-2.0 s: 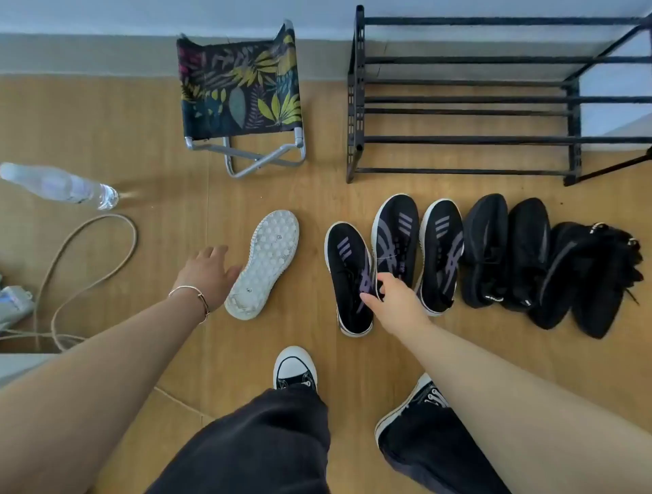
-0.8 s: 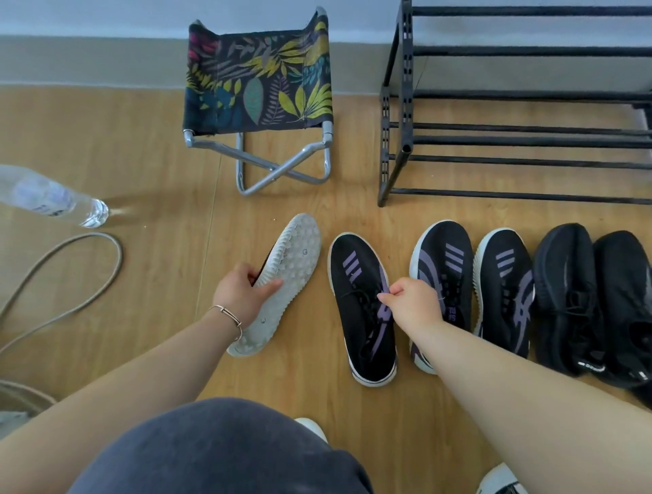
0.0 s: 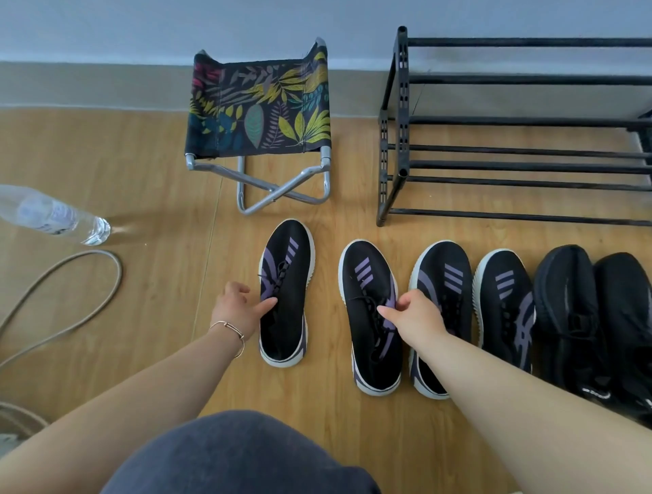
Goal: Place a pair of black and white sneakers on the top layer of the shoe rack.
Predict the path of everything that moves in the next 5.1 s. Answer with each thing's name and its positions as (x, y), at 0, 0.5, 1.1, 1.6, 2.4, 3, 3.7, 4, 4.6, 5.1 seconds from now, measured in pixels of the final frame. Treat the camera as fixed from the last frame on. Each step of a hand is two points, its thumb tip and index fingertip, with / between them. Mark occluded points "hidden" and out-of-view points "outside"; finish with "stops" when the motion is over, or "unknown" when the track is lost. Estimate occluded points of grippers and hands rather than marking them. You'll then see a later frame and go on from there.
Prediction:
black and white sneaker with purple stripes: (285, 292) (295, 294) (319, 307) (396, 299) (417, 241) (420, 242) (424, 234) (430, 201) (426, 165) (427, 161)
black and white sneaker with purple stripes: (371, 316) (347, 319) (375, 302) (462, 294) (480, 248) (482, 248) (486, 236) (493, 203) (480, 167) (481, 163)
left hand: (276, 297)/(248, 292) (288, 305)/(272, 298) (309, 323)/(298, 317) (385, 309)/(375, 307) (409, 244)/(396, 235) (413, 293)/(396, 281) (419, 287)/(406, 275) (422, 249)/(407, 239) (416, 205)/(401, 197) (420, 202)/(402, 195)
right hand: (381, 306)/(395, 309) (359, 309)/(366, 307) (390, 291)/(394, 291) (488, 277)/(484, 282) (504, 234)/(499, 239) (493, 301)/(491, 295) (502, 283)/(503, 280) (509, 250)/(513, 246) (499, 209)/(497, 206) (502, 203)/(496, 203)

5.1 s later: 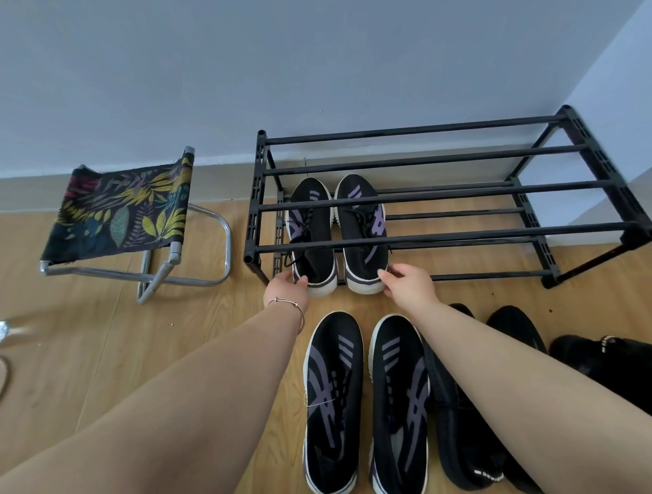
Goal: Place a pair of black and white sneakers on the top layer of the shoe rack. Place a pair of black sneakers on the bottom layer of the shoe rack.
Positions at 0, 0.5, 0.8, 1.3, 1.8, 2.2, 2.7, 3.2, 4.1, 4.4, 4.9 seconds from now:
black and white sneaker with purple stripes: (312, 235) (301, 251) stops
black and white sneaker with purple stripes: (362, 233) (359, 249) stops
black and white sneaker with gray-purple stripes: (333, 401) (333, 401) (333, 401) (333, 401) (334, 402) (330, 397) (333, 394) (324, 363) (304, 187) (303, 186) (299, 183)
black and white sneaker with gray-purple stripes: (399, 405) (399, 405) (399, 405) (399, 405) (397, 403) (389, 402) (396, 396) (405, 365) (363, 174) stops
left hand: (303, 276)/(291, 270) (320, 301)/(307, 268) (330, 325)/(318, 283) (315, 399)/(300, 374) (314, 419)/(306, 402) (308, 410)/(301, 397) (309, 420)/(306, 402) (296, 408)/(297, 388) (281, 198)/(277, 200) (279, 189)/(277, 193) (262, 177)/(259, 164)
right hand: (380, 270)/(381, 269) (381, 299)/(388, 270) (389, 336)/(390, 299) (405, 429)/(415, 403) (410, 423)/(425, 409) (398, 432)/(406, 416) (418, 439)/(420, 416) (442, 414)/(439, 379) (391, 174)/(380, 185) (390, 177)/(381, 175) (385, 193)/(411, 160)

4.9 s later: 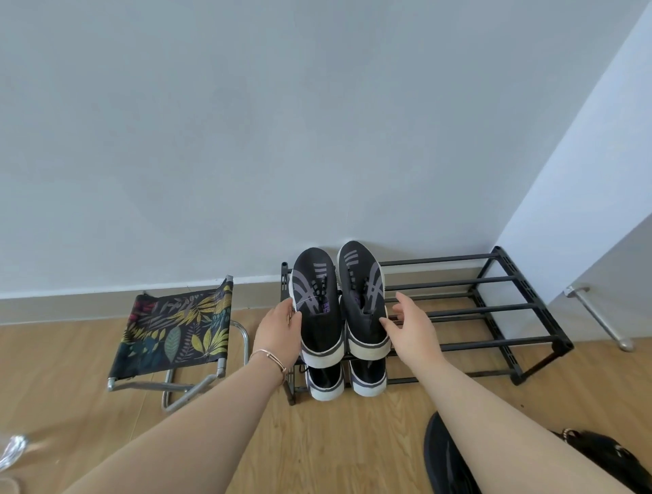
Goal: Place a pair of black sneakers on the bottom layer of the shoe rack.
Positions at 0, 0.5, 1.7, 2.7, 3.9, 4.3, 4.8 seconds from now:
black knit sneaker: (446, 456) (446, 456) (446, 456) (442, 476) (430, 379) (429, 379) (428, 369)
black knit sneaker: (512, 489) (512, 489) (512, 489) (491, 476) (472, 386) (471, 385) (474, 377)
left hand: (297, 311)/(292, 298) (371, 314)/(353, 267) (450, 493)/(419, 466) outside (430, 416)/(413, 410) (429, 429)/(416, 425) (429, 410)/(423, 409)
right hand: (382, 319)/(398, 294) (423, 321)/(443, 272) outside outside (499, 429)/(502, 418) (494, 435)/(500, 430) (501, 420)/(499, 420)

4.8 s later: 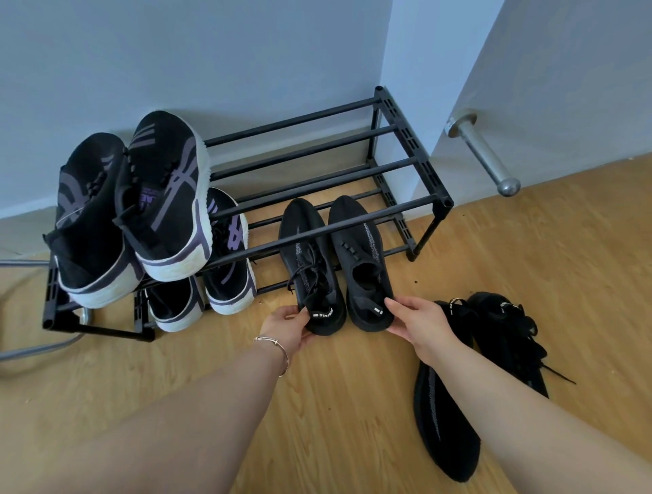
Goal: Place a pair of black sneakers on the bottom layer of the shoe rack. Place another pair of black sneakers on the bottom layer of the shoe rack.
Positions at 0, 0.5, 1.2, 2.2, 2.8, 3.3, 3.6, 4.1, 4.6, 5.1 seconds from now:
black knit sneaker: (311, 266) (302, 227) (303, 223) stops
black knit sneaker: (361, 263) (351, 218) stops
black knit sneaker with heel loop: (446, 407) (446, 407) (446, 407) (446, 407) (446, 407) (465, 393) (463, 393) (460, 393) (453, 393) (398, 382)
black knit sneaker with loose laces: (508, 341) (508, 341) (508, 341) (508, 341) (508, 341) (521, 383) (519, 380) (522, 381) (527, 388) (496, 351)
left hand: (307, 311)/(304, 311) (300, 269)/(289, 260) (301, 277)/(292, 252) (336, 293)/(334, 236) (430, 334)/(405, 289) (472, 314)/(466, 289) (473, 314)/(467, 305) (449, 305)/(440, 308) (416, 308)/(412, 317) (329, 333)/(332, 338)
right hand: (385, 303)/(388, 302) (378, 252)/(388, 246) (374, 254)/(386, 239) (468, 335)/(474, 284) (523, 324)/(526, 284) (497, 324)/(478, 305) (504, 312)/(483, 294) (506, 311)/(499, 309) (490, 300)/(501, 305) (512, 282)/(518, 287)

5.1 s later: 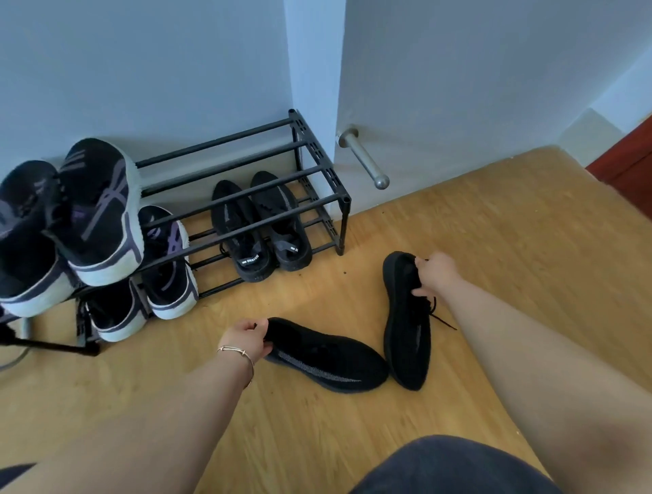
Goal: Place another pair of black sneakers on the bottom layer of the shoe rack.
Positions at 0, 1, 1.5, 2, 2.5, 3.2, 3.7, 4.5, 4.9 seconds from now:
black knit sneaker with heel loop: (324, 355) (282, 349) (283, 348) (285, 349) (272, 358) (306, 351) stops
black knit sneaker with loose laces: (406, 320) (378, 328) (379, 331) (383, 328) (378, 329) (360, 339) (358, 338) (356, 337) (363, 338)
left hand: (264, 322)/(267, 327) (215, 344)/(216, 347) (296, 340)/(288, 317) (289, 338)/(281, 327) (265, 341)/(253, 352) (293, 340)/(290, 346) (291, 345)/(285, 340) (335, 336)/(323, 321) (344, 337)/(334, 324)
right hand: (413, 261)/(422, 265) (400, 278)/(400, 280) (377, 335)/(363, 308) (364, 328)/(363, 323) (371, 308)/(388, 312) (369, 318)/(374, 321) (373, 317)/(373, 324) (373, 334)/(376, 339) (385, 335)/(385, 337)

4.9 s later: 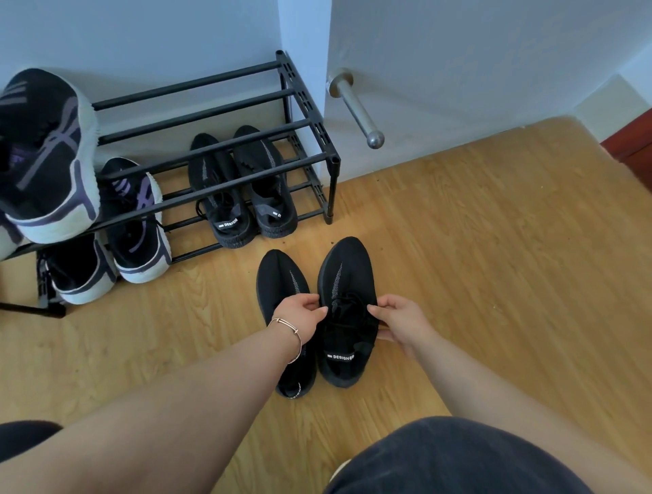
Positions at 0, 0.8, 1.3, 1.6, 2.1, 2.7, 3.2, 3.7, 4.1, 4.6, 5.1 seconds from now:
black knit sneaker with heel loop: (284, 316) (284, 316) (284, 316) (284, 316) (281, 324) (288, 325) (289, 313) (277, 250) (251, 162) (250, 156) (237, 151)
black knit sneaker with loose laces: (346, 312) (216, 300) (228, 334) (231, 333) (233, 332) (236, 333) (227, 316) (199, 256) (177, 175) (194, 172) (174, 166)
left hand: (326, 310)/(317, 296) (192, 314)/(191, 296) (202, 336)/(218, 335) (207, 331)/(205, 328) (219, 331)/(210, 331) (222, 334)/(214, 334) (208, 322)/(200, 319) (181, 258)/(169, 257) (155, 172)/(153, 176) (164, 154)/(165, 186) (207, 233)/(143, 190)
right hand: (370, 310)/(369, 312) (238, 298)/(234, 292) (247, 331)/(244, 322) (303, 293)/(315, 294) (295, 320)/(304, 320) (308, 324)/(310, 326) (312, 314)/(316, 311) (303, 254)/(306, 252) (271, 156)/(285, 155) (259, 131)/(273, 147) (261, 228)/(276, 170)

